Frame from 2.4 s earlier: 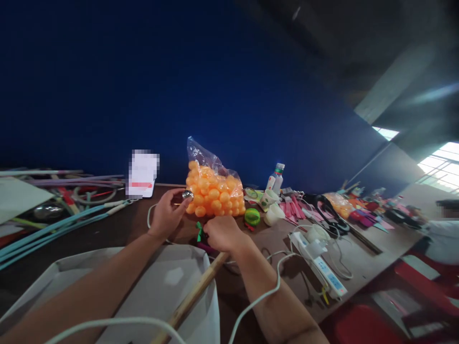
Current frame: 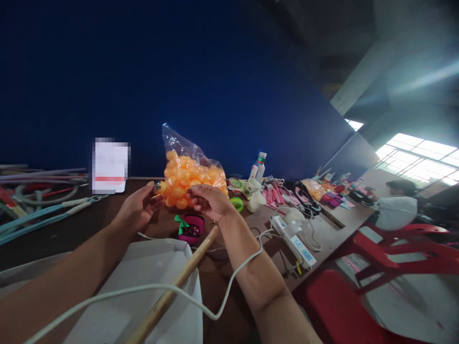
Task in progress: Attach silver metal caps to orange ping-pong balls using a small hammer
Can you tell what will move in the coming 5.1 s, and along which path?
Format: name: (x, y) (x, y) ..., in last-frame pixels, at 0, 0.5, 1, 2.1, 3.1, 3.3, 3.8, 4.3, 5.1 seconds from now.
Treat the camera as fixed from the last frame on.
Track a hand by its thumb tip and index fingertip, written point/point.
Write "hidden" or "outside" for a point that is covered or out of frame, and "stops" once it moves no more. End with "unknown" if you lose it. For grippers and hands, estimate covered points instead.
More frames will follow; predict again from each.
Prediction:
orange ping-pong ball with silver cap: (160, 189) (161, 189) (163, 189) (172, 192) stops
small silver metal cap piece: (189, 191) (188, 192) (188, 196) (175, 193) (178, 193) stops
left hand: (152, 183)/(155, 182) (154, 183)/(158, 183) (153, 182)/(157, 182) (167, 188)/(171, 187) (173, 191)/(177, 191) stops
right hand: (190, 188)/(189, 192) (188, 191)/(191, 193) (189, 196)/(192, 193) (175, 194)/(180, 194) stops

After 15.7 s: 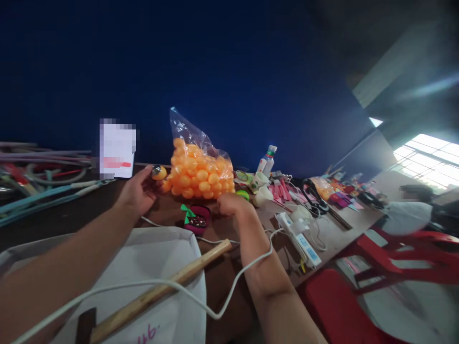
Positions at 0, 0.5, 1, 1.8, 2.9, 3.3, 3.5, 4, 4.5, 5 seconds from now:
orange ping-pong ball with silver cap: (158, 173) (162, 176) (163, 176) (165, 177) (165, 179) (165, 179) (167, 178) (174, 178) stops
small silver metal cap piece: hidden hidden hidden hidden (192, 178) (190, 178) (189, 180) (179, 184) (181, 171) (171, 174)
left hand: (148, 165)/(153, 165) (151, 167)/(156, 167) (154, 169)/(159, 170) (157, 171)/(161, 171) (160, 171)/(164, 171) (159, 170)/(162, 171) (159, 170)/(164, 171) (168, 172)/(173, 172) (169, 174)/(173, 169) (167, 171)/(170, 170)
right hand: (215, 214)/(217, 209) (215, 211)/(215, 210) (220, 214)/(211, 213) (209, 196)/(205, 195) (192, 181)/(193, 180) (190, 177)/(192, 181) (188, 179)/(189, 182) (177, 184)/(183, 184) (177, 171)/(183, 171) (170, 174)/(176, 175)

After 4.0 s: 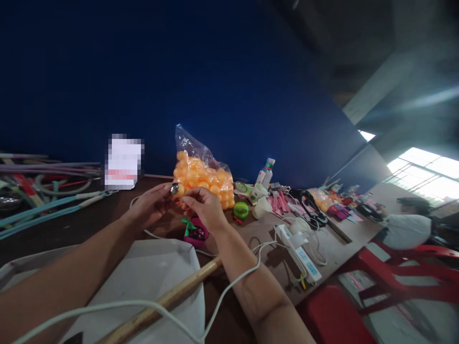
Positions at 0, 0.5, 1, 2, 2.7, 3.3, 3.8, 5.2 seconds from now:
small silver metal cap piece: (182, 197) (184, 185) (175, 187) stops
right hand: (181, 197)/(186, 196) (182, 185)/(187, 184) (174, 187)/(179, 188) (177, 187)/(180, 190) stops

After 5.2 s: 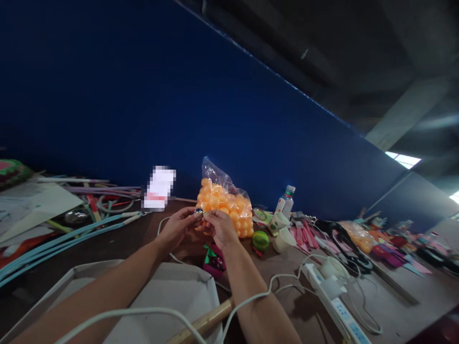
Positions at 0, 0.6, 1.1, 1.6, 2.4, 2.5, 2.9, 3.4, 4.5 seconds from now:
small hammer with wooden handle: (196, 329) (196, 329) (196, 329) (228, 306) (217, 231) stops
left hand: (198, 212)/(200, 209) (200, 212)/(203, 209) (195, 209)/(198, 207) (192, 207)/(194, 205) stops
right hand: (202, 212)/(206, 217) (202, 213)/(209, 216) (168, 304)/(167, 283) outside/(175, 331) (226, 252)/(222, 247) (227, 249)/(224, 244) stops

